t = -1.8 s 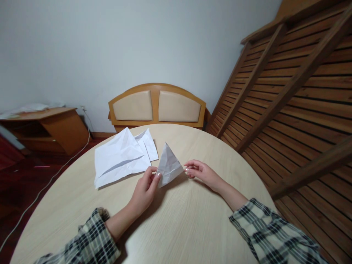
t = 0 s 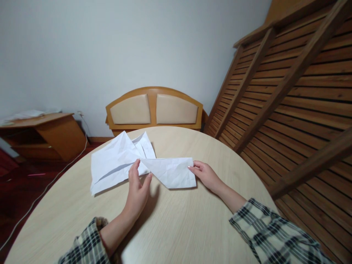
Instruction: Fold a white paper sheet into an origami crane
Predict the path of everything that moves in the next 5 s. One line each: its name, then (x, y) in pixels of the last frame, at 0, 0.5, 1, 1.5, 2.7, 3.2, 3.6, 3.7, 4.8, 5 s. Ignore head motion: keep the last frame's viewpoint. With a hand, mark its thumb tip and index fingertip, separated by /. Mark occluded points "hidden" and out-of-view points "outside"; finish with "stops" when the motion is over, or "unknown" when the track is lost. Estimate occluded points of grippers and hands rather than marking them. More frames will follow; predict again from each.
left hand: (150, 173)/(141, 160) (159, 184)/(159, 164) (164, 190)/(168, 184) (163, 191)/(169, 179) (165, 192)/(171, 184) (164, 193)/(171, 188) (164, 193)/(169, 192) (164, 192)/(170, 187) (165, 194)/(176, 184) (165, 195)/(176, 185)
right hand: (186, 167)/(185, 169) (187, 169)/(186, 171) (190, 165)/(190, 160) (194, 170)/(187, 172) (193, 173)/(189, 173) (191, 171)/(191, 172) stops

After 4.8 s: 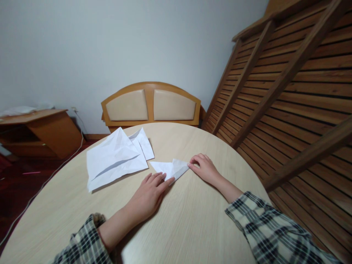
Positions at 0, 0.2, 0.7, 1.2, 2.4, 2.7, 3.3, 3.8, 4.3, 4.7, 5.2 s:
left hand: (163, 189)/(174, 179) (163, 189)/(173, 180) (164, 190)/(172, 181) (165, 189)/(172, 181) (164, 188)/(170, 186) (164, 188)/(169, 187) (164, 189)/(169, 187) (167, 190)/(173, 190) (166, 191)/(172, 190) (162, 190)/(169, 188) (159, 187)/(168, 177)
right hand: (189, 164)/(191, 165) (189, 165)/(191, 165) (189, 165)/(191, 165) (187, 166)/(187, 165) (181, 176)/(179, 176) (187, 171)/(185, 172) (195, 164)/(193, 166) (187, 166)/(185, 168) (184, 168)/(184, 169) (183, 167)/(183, 168) (184, 164)/(184, 161)

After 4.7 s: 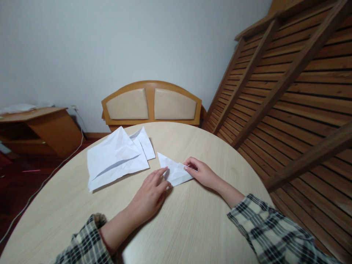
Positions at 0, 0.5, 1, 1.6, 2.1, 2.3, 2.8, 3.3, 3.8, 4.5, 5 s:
white origami paper sheet: (174, 171) (172, 164) (164, 160) (159, 167) (160, 172) stops
left hand: (163, 190)/(170, 188) (160, 187)/(169, 177) (165, 179)/(159, 162) (166, 177)/(159, 166) (166, 179)/(162, 170) (167, 178)/(162, 169) (167, 179)/(162, 170) (168, 180)/(162, 172) (167, 181)/(162, 173) (164, 180)/(165, 172) (163, 183)/(161, 190)
right hand: (184, 167)/(184, 168) (185, 164)/(185, 161) (182, 168)/(179, 167) (174, 181)/(167, 180) (168, 187)/(168, 181) (168, 185)/(168, 181) (169, 183)/(169, 181) (171, 182)/(169, 182) (174, 177)/(170, 177) (170, 184)/(166, 185) (174, 181)/(170, 181)

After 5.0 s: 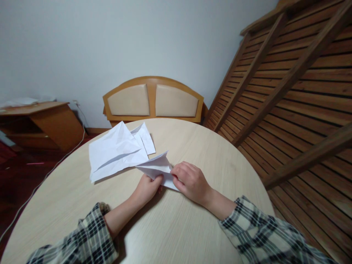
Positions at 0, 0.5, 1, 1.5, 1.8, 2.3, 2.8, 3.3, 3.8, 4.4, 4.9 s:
white origami paper sheet: (161, 168) (169, 171) (171, 170) (174, 169) (174, 179) (174, 184) (165, 182) (169, 174) (170, 179) (174, 183) (177, 174)
left hand: (163, 177)/(161, 184) (159, 172)/(164, 158) (157, 173)/(165, 160) (156, 168)/(155, 155) (158, 161)/(161, 164) (163, 166)/(160, 175) (157, 163)/(155, 170) (162, 166)/(161, 172) (164, 169)/(162, 173) (166, 171)/(165, 176) (165, 167)/(162, 174)
right hand: (174, 175)/(170, 175) (182, 167)/(179, 153) (188, 164)/(175, 158) (190, 161)/(181, 159) (186, 167)/(178, 168) (185, 169)/(179, 173) (179, 172)/(172, 178) (179, 166)/(173, 171) (180, 165)/(173, 170) (179, 165)/(172, 173) (184, 157)/(177, 165)

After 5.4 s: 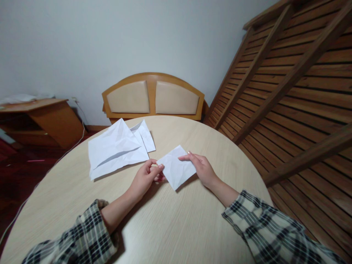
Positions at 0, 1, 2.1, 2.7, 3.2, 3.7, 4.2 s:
white origami paper sheet: (177, 168) (168, 158) (166, 154) (174, 167) stops
left hand: (165, 164)/(160, 167) (164, 165)/(160, 172) (159, 163)/(151, 159) (167, 179)/(171, 171) stops
right hand: (187, 152)/(178, 159) (186, 153)/(176, 159) (190, 149)/(181, 156) (184, 156)/(180, 162) (185, 159)/(180, 157) (184, 158)/(179, 157) (182, 160)/(180, 158)

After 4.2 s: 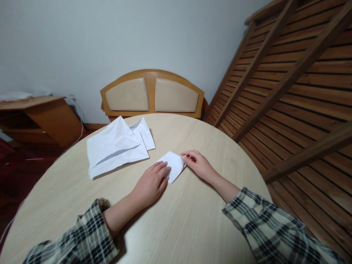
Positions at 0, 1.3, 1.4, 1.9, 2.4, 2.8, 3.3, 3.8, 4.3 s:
left hand: (167, 177)/(171, 169) (169, 181)/(171, 177) (169, 181)/(172, 177) (169, 181)/(172, 178) (167, 179)/(171, 176) (166, 181)/(177, 168) (168, 180)/(175, 172) stops
right hand: (182, 158)/(180, 156) (186, 167)/(182, 168) (186, 168)/(183, 168) (183, 167)/(182, 166) (182, 163)/(182, 163) (181, 164)/(182, 164) (182, 164)/(183, 163) (180, 166)/(178, 164) (176, 170)/(177, 164)

